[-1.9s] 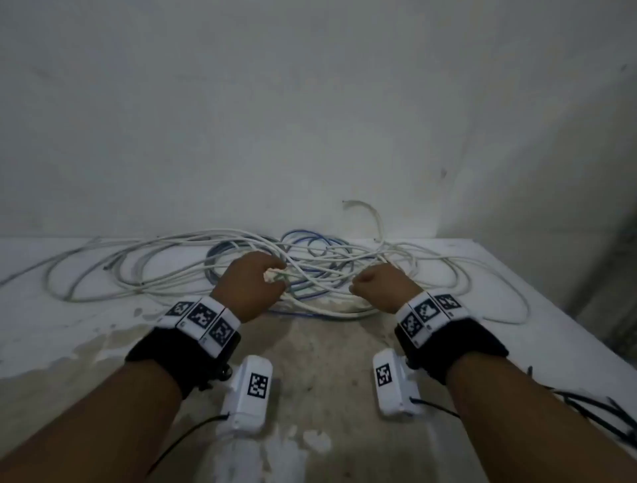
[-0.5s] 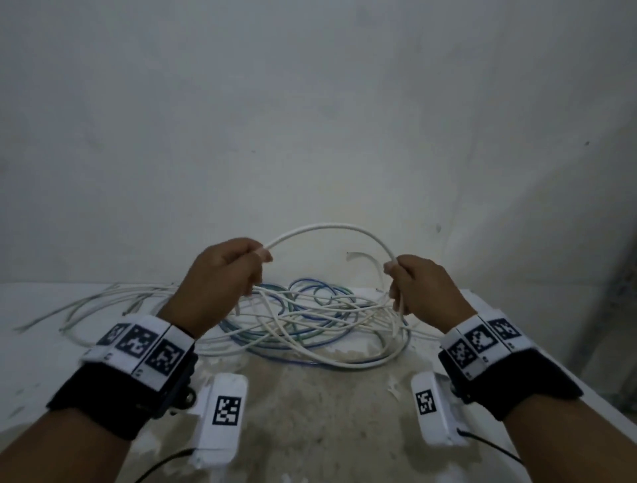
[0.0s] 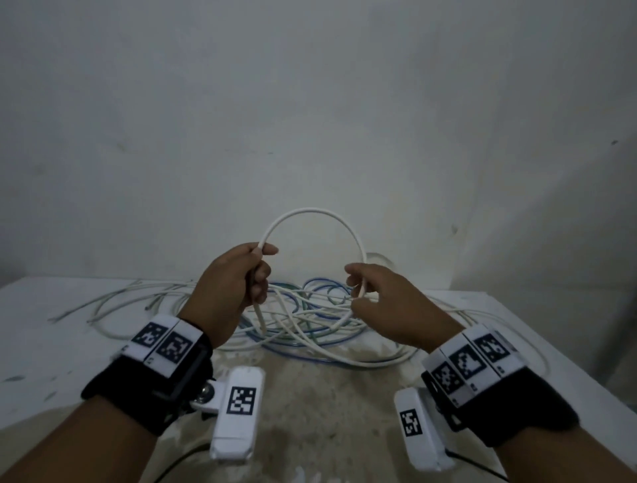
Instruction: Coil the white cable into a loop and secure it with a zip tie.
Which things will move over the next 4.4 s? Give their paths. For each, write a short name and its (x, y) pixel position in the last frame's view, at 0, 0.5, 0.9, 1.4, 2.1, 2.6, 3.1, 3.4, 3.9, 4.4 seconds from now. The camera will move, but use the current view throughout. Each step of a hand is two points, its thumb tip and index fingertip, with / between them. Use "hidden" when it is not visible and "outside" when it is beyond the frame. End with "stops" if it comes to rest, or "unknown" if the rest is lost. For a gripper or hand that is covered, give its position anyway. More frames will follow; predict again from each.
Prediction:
short white cable: (311, 210) (302, 230) (308, 247) (324, 263) (356, 276) (379, 267) (377, 282) (331, 242) (334, 246) (330, 250)
left hand: (256, 250)/(275, 254) (265, 258)/(286, 261) (283, 269)/(303, 270) (313, 287)/(327, 289) (340, 297)/(347, 316) (339, 306)/(342, 318) (289, 277)/(268, 297) (282, 227)/(291, 240) (328, 261)/(337, 255) (341, 279)/(353, 280)
right hand: (349, 295)/(340, 266) (336, 280)/(321, 263) (329, 278)/(315, 288) (323, 274)/(308, 277) (369, 220)/(350, 229) (420, 203)/(411, 212) (415, 217)/(406, 242) (367, 255)/(358, 282) (356, 239)/(339, 259) (336, 243)/(324, 267)

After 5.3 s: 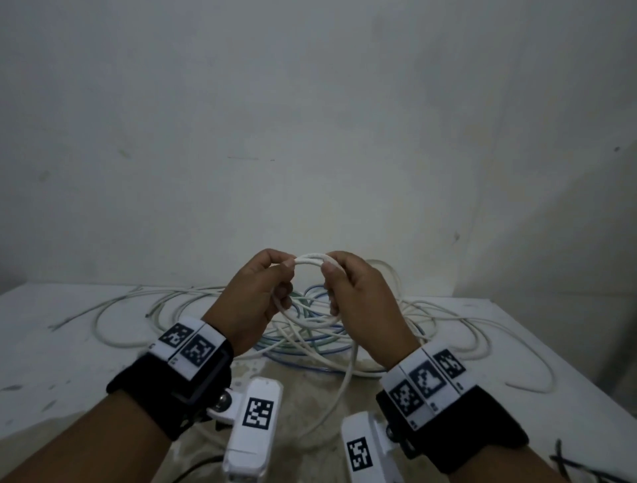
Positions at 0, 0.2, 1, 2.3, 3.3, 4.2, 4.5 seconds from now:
short white cable: (311, 279) (312, 281) (313, 308) (261, 250) (276, 297) (305, 314) (311, 329)
left hand: (290, 265)/(294, 268) (290, 263)/(304, 271) (299, 271)/(314, 280) (213, 228)/(228, 232) (237, 262)/(255, 265) (302, 300)/(311, 331) (308, 295)/(310, 331)
right hand: (325, 260)/(315, 270) (325, 258)/(312, 270) (324, 275)/(316, 283) (345, 315)/(332, 301) (335, 315)/(333, 335) (301, 293)/(308, 318) (308, 290)/(323, 316)

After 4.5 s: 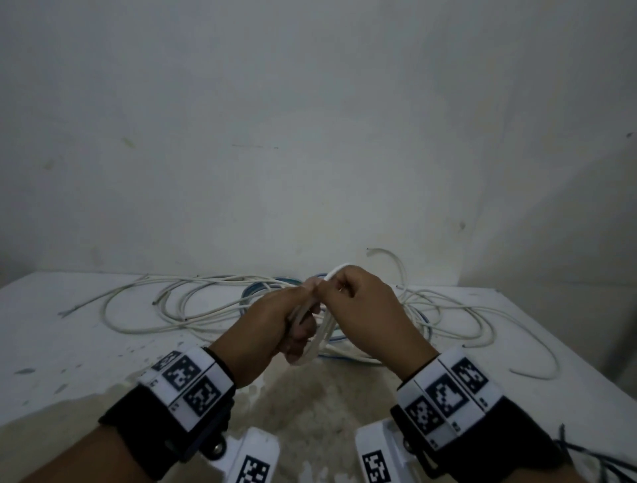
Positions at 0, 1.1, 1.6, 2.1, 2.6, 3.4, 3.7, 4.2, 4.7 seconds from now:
short white cable: (317, 314) (306, 305) (308, 329) (327, 337) (394, 378) (453, 432) (446, 420) (423, 417) (418, 414)
black zip tie: hidden hidden hidden hidden hidden hidden hidden (571, 455) (555, 442)
left hand: (314, 280)/(316, 315) (292, 262)/(288, 291) (306, 267)/(305, 299) (299, 282)/(311, 309) (384, 315)/(387, 341) (445, 366)/(453, 386) (418, 368)/(428, 384) (397, 372)/(413, 374) (391, 370)/(404, 371)
right hand: (314, 275)/(329, 301) (320, 269)/(309, 251) (320, 283)/(310, 286) (342, 303)/(323, 294) (404, 332)/(385, 326) (455, 370)/(442, 362) (509, 365)/(501, 376) (574, 474)/(582, 462) (579, 475)/(601, 481)

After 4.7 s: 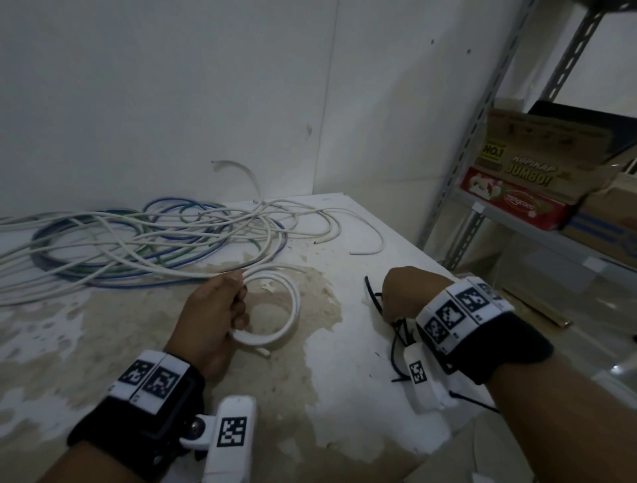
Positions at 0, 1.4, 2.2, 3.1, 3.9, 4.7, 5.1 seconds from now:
short white cable: (267, 307) (168, 277) (158, 302) (177, 308) stops
black zip tie: (373, 294) (137, 250) (129, 262) (179, 253) (180, 256) stops
left hand: (236, 275)/(249, 272) (140, 259)/(141, 257) (131, 263)/(140, 250) (159, 262)/(165, 242) (166, 265)/(175, 246) stops
right hand: (387, 311)/(399, 309) (194, 262)/(188, 279) (164, 272)/(149, 277) (179, 241)/(174, 226) (177, 246)/(170, 231) (183, 241)/(175, 232) (185, 242)/(179, 233)

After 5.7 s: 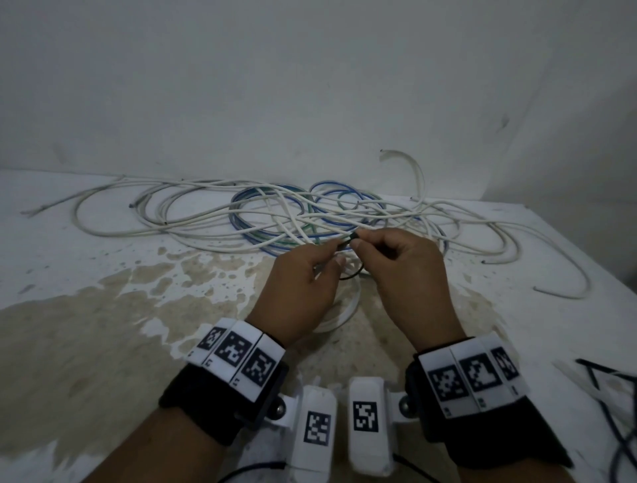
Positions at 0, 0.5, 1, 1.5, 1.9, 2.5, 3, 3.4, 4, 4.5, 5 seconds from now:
short white cable: (340, 301) (339, 301) (346, 299) (354, 303) (354, 301) (352, 309) (353, 312) (362, 312) (353, 315) (352, 297) (367, 285)
black zip tie: (351, 251) (352, 247) (358, 243) (362, 241) (362, 248) (360, 253) (365, 248) (365, 260) (371, 238) (379, 231) (393, 225)
left hand: (343, 253)/(351, 235) (339, 254)/(350, 234) (344, 250)/(350, 237) (356, 257)/(372, 261) (354, 262)/(366, 266) (357, 255)/(358, 244) (352, 258)/(357, 255) (349, 258)/(354, 254) (353, 261)/(361, 255) (341, 252)/(350, 265) (344, 265)/(360, 260)
right hand: (354, 238)/(352, 230) (360, 234)/(352, 220) (355, 240)/(356, 229) (359, 245)/(357, 244) (356, 247)/(357, 258) (355, 246)/(349, 239) (353, 254)/(349, 250) (361, 252)/(352, 246) (362, 241)/(354, 246) (356, 258)/(356, 244) (373, 246)/(380, 235)

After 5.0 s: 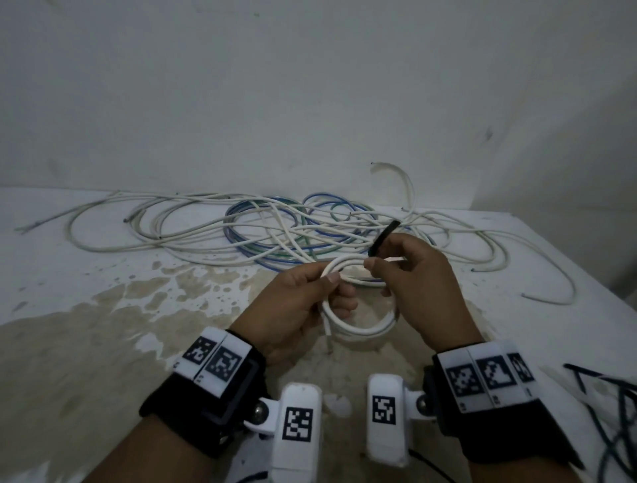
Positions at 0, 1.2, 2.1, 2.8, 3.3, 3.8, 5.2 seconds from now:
short white cable: (358, 296) (338, 319) (42, 249) outside outside stops
black zip tie: (382, 238) (344, 258) outside outside outside outside outside
long white cable: (290, 240) (290, 240) (290, 240) (290, 240) (290, 240) (290, 240) (286, 221)
left hand: (336, 277)/(352, 271) (332, 266)/(338, 277) outside outside outside (6, 209)/(5, 228) (248, 259)/(250, 253)
right hand: (365, 257)/(371, 246) (345, 265)/(342, 263) (156, 246)/(160, 262) (139, 230)/(136, 243) (134, 222)/(132, 238) (209, 235)/(210, 254) (321, 185)/(320, 194)

